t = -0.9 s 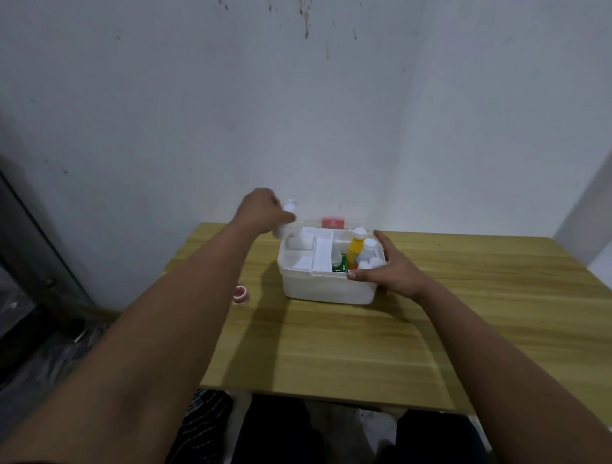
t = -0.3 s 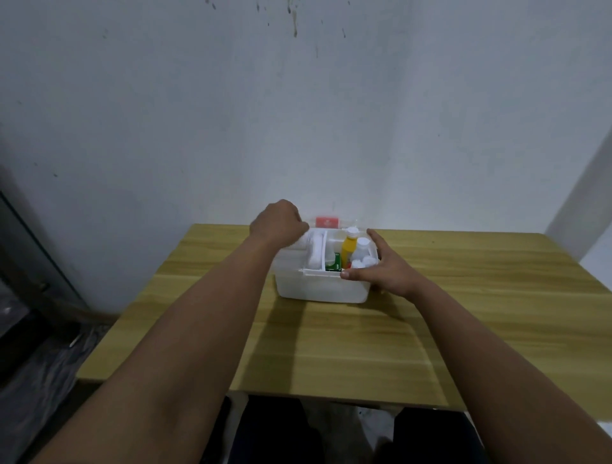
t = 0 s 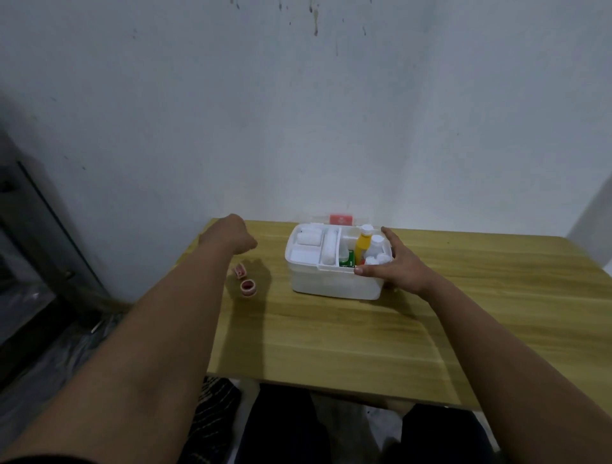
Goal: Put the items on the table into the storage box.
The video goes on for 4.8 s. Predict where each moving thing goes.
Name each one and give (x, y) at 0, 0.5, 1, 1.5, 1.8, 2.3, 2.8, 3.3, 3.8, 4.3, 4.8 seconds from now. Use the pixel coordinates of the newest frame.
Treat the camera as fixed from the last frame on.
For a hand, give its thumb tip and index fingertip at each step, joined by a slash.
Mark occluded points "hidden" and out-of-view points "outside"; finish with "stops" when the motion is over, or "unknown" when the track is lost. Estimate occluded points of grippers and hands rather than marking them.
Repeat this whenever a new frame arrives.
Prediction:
red and white tape roll: (248, 287) (248, 287) (248, 287) (251, 286) (255, 284) (285, 230) (316, 249) (314, 252) (311, 255) stops
red and white tape roll: (240, 272) (240, 272) (242, 276) (245, 277) (246, 277) (273, 224) hidden hidden hidden hidden (300, 249)
left hand: (252, 246)/(244, 245) (235, 265)/(229, 272) (241, 274)/(231, 279) (257, 295)/(246, 274) (261, 294)/(254, 277) (295, 239)/(285, 229) (318, 256)/(312, 250) (312, 259)/(308, 250) (310, 261)/(307, 251) (298, 243)/(310, 240) (296, 245)/(300, 244)

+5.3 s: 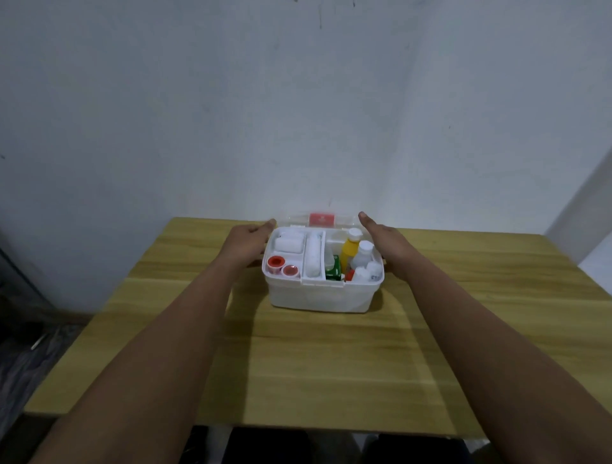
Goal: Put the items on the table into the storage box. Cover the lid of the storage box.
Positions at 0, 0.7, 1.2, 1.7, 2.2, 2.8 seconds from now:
clear lid with red handle and latch: (321, 220) (324, 200) (330, 209) (324, 259) (341, 228) (346, 210)
white storage box: (322, 278) (322, 278) (322, 278) (322, 287) (338, 255) (343, 238)
left hand: (273, 220)/(273, 234) (287, 182)/(283, 203) (280, 195)/(277, 199) (292, 250)/(270, 230) (316, 216)/(304, 213) (321, 202)/(311, 202)
right hand: (360, 211)/(364, 229) (361, 181)/(362, 195) (383, 205)/(376, 208) (326, 291)/(368, 239) (349, 237)/(389, 218) (354, 219)/(391, 205)

